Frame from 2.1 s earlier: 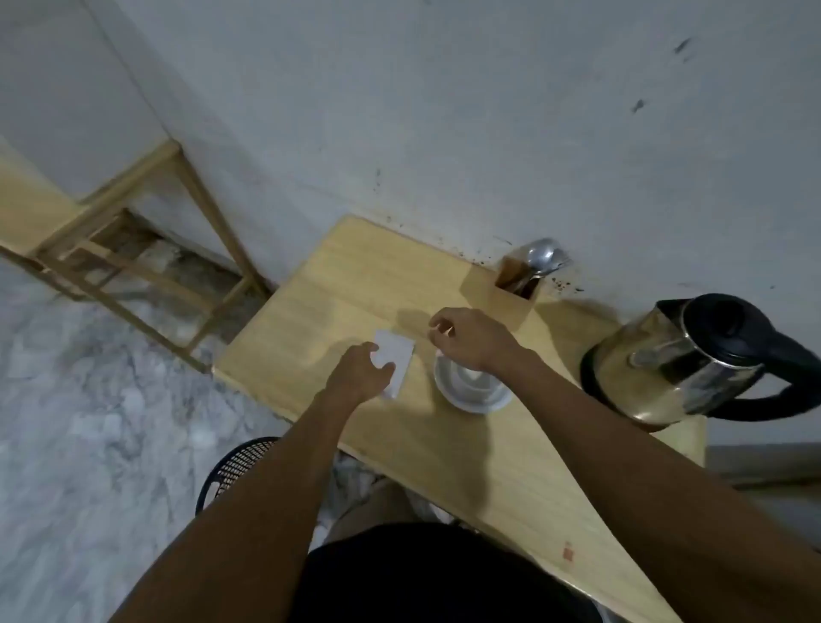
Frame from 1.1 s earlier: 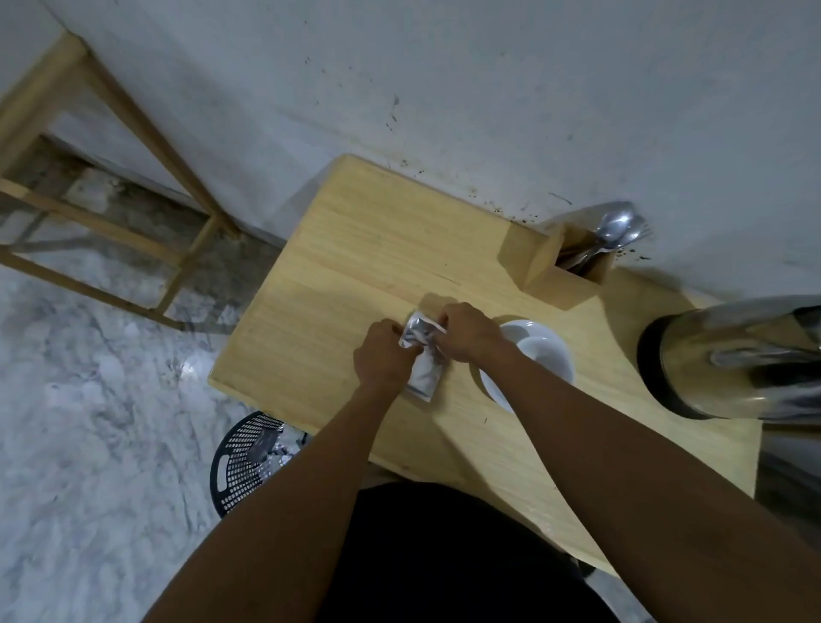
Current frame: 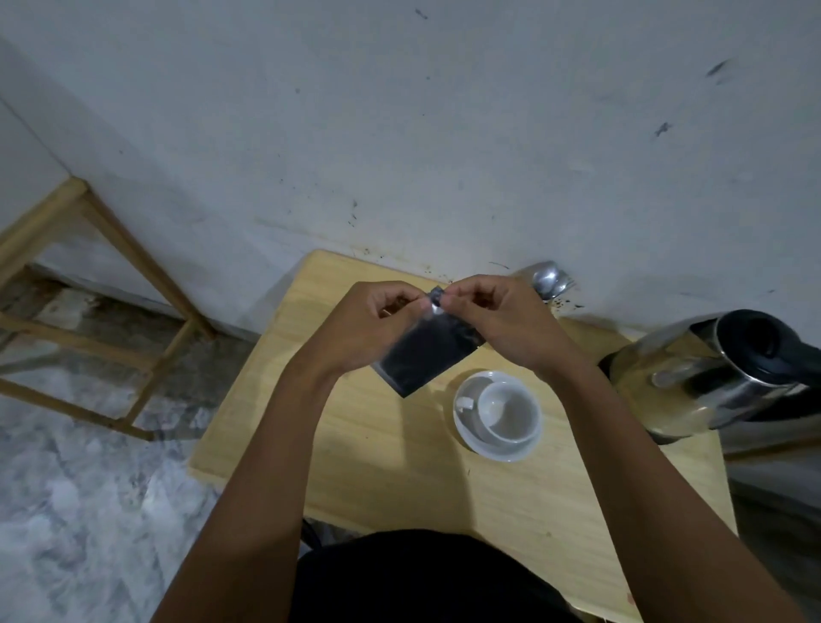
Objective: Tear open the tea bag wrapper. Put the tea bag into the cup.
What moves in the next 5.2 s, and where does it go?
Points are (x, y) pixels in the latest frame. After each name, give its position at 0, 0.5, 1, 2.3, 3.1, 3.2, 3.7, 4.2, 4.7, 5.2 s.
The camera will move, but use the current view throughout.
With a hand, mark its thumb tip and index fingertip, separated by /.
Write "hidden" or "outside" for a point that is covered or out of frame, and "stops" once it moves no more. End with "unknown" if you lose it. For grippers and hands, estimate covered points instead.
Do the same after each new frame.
silver foil tea wrapper: (423, 349) (424, 350) (423, 357) (437, 345) (407, 333) (405, 332) (381, 347) (389, 362) (482, 378) (549, 414)
narrow foil strip: hidden hidden hidden hidden (480, 299) (518, 313) (410, 375) (386, 395) stops
left hand: (428, 300)/(441, 307) (445, 295)/(460, 301) (446, 293)/(460, 304) (454, 276)/(455, 308) (413, 270)/(421, 293) (410, 272)/(422, 295) (376, 300)/(391, 309) (379, 319)/(396, 325) (476, 351)/(465, 376) (560, 379)/(543, 408)
right hand: (445, 298)/(439, 303) (459, 294)/(454, 287) (456, 298)/(455, 296) (472, 278)/(472, 277) (514, 302)/(510, 299) (535, 302)/(532, 300) (418, 353)/(418, 349) (438, 349)/(420, 349) (489, 404)/(520, 364) (545, 429)/(541, 418)

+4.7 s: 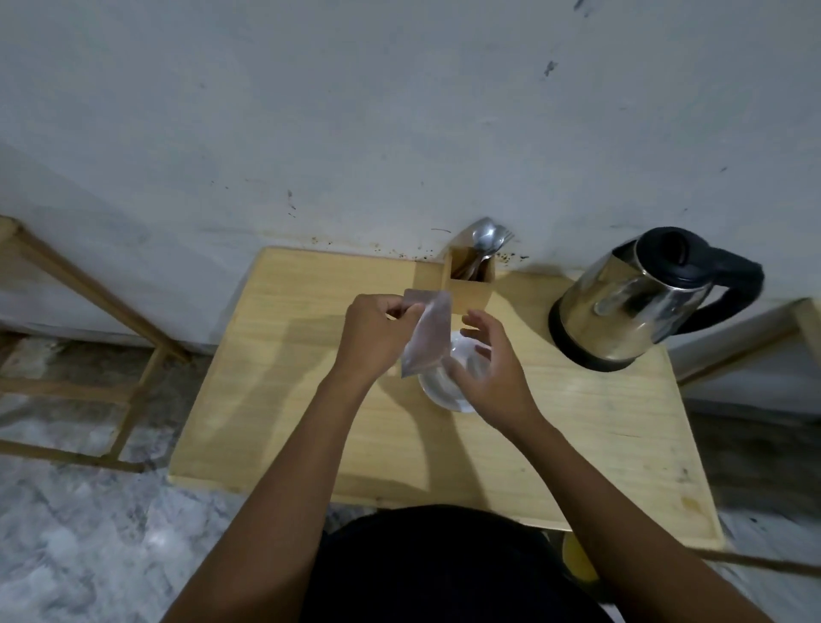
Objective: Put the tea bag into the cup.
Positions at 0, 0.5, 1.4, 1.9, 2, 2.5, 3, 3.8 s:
silver foil tea wrapper: (427, 331) (495, 353) (486, 357) (481, 354) (480, 353) (484, 347) stops
left hand: (418, 307)/(411, 333) (496, 317)/(487, 348) (429, 365)/(431, 356) stops
right hand: (441, 356)/(465, 314) (496, 370)/(491, 360) (501, 369)/(513, 333) (506, 353)/(501, 330) (507, 349)/(499, 328) (509, 343)/(509, 325) (513, 342)/(514, 323) (518, 339)/(518, 333)

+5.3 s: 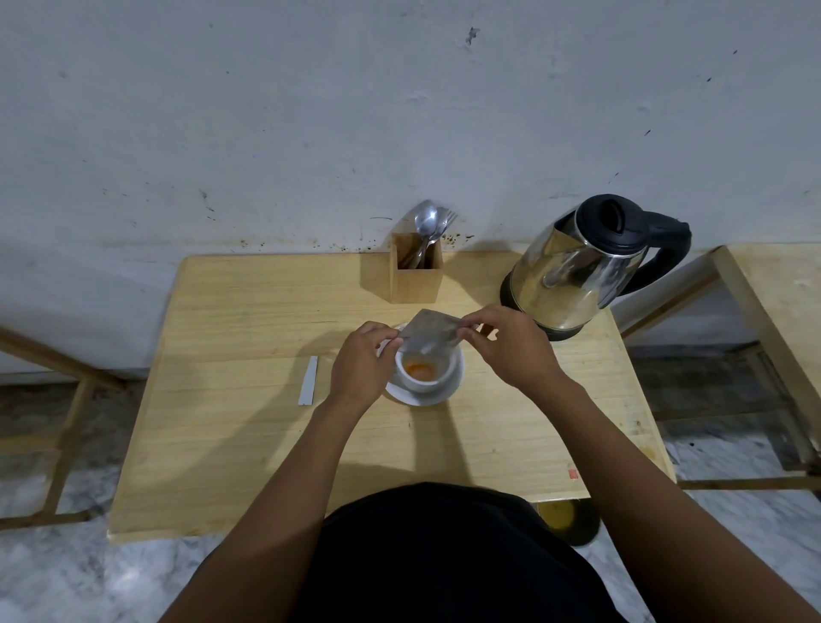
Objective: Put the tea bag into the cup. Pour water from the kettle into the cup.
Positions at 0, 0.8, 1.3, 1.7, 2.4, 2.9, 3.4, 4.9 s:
silver foil tea wrapper: (430, 334) (429, 330) (434, 327) (435, 330) (391, 337) (341, 374) (346, 376) (336, 377)
left hand: (398, 339)/(400, 337) (397, 341)/(401, 341) (402, 341)/(404, 340) (403, 341)/(405, 340) (374, 337)/(376, 362) (330, 374)/(326, 387) (358, 391)/(346, 363) (394, 352)/(396, 358)
right hand: (460, 329)/(457, 326) (456, 325)/(454, 326) (461, 324)/(458, 323) (464, 329)/(460, 328) (431, 371)/(443, 320) (405, 386)/(432, 323) (401, 379)/(433, 323) (644, 209)/(635, 220)

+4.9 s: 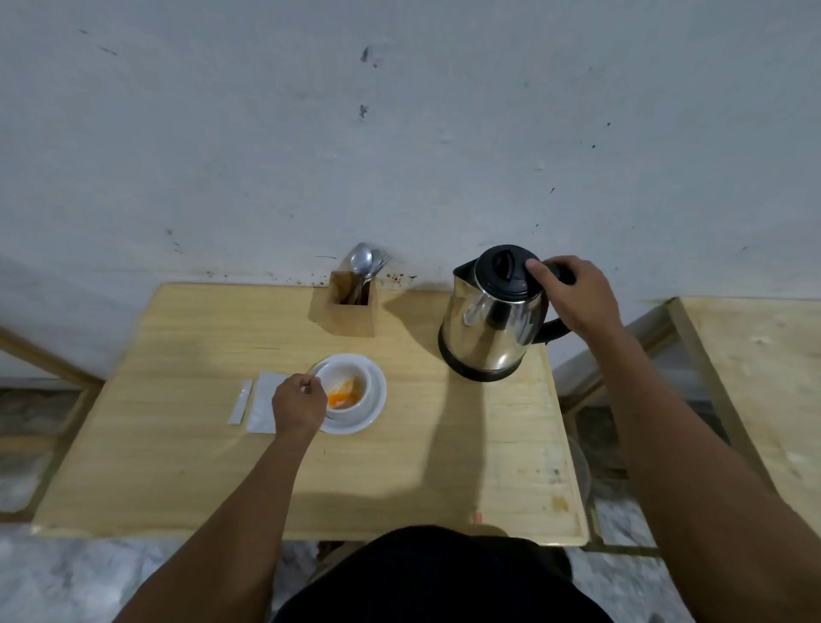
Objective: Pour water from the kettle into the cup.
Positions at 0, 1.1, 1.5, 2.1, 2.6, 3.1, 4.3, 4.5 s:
steel electric kettle: (495, 312) (497, 311) (488, 310) (446, 352) (432, 370) (435, 373) (444, 366) (446, 367)
right hand: (528, 260)/(538, 269) (530, 271)/(570, 297) (516, 264)/(565, 287) (431, 308)/(506, 300) (402, 333)/(470, 326) (391, 339)/(455, 323) (394, 329)/(444, 310) (393, 330)/(445, 312)

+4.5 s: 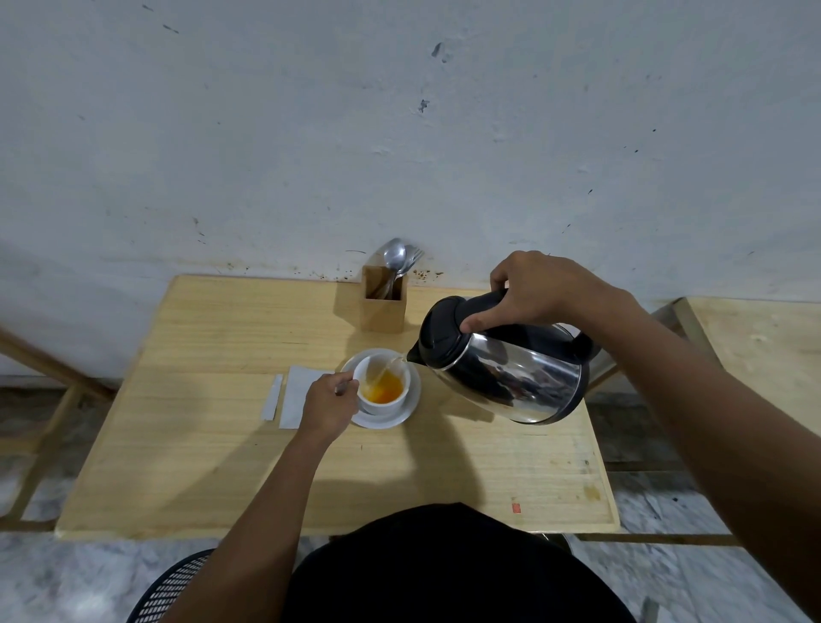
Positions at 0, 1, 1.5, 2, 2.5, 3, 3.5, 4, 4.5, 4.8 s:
steel electric kettle: (500, 361) (505, 368) (507, 369) (510, 369) (506, 362) (504, 359) (515, 350) (544, 308) (538, 299) (536, 294)
right hand: (460, 324)/(505, 306) (462, 325)/(507, 309) (464, 327)/(508, 310) (466, 329)/(515, 310) (468, 321)/(513, 306) (465, 317)/(512, 303) (524, 291)/(559, 304) (599, 249)/(614, 285) (586, 244)/(594, 271) (589, 240)/(591, 269)

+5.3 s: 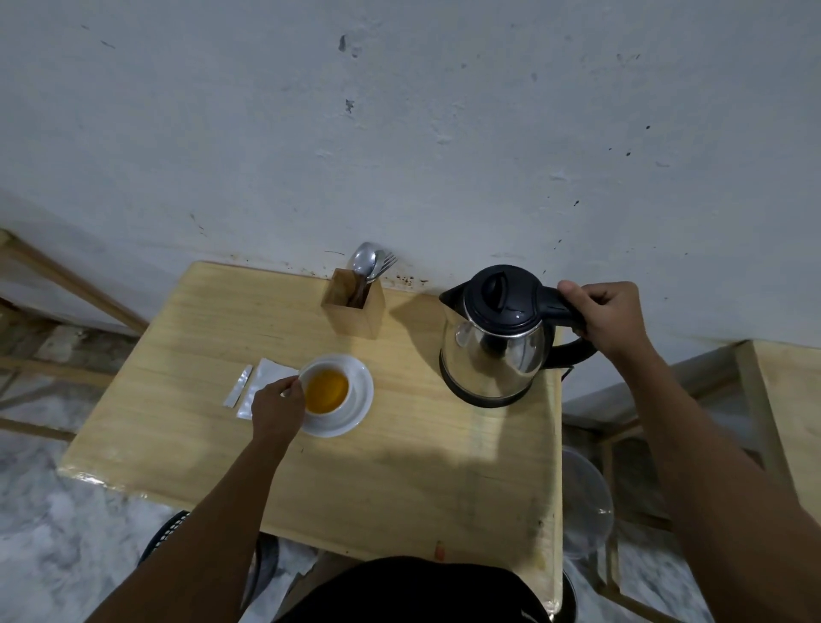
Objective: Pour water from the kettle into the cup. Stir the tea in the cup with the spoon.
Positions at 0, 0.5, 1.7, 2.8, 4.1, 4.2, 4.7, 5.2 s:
metal spoon: hidden hidden (363, 273) (344, 325) (321, 402) (322, 393) (311, 394) (313, 400)
right hand: (564, 272)/(566, 316) (579, 288)/(575, 291) (346, 279)/(359, 286) (341, 325)/(338, 328) (334, 393)/(340, 392) (336, 383)/(341, 388) (324, 377)/(334, 379) (323, 382)/(334, 377)

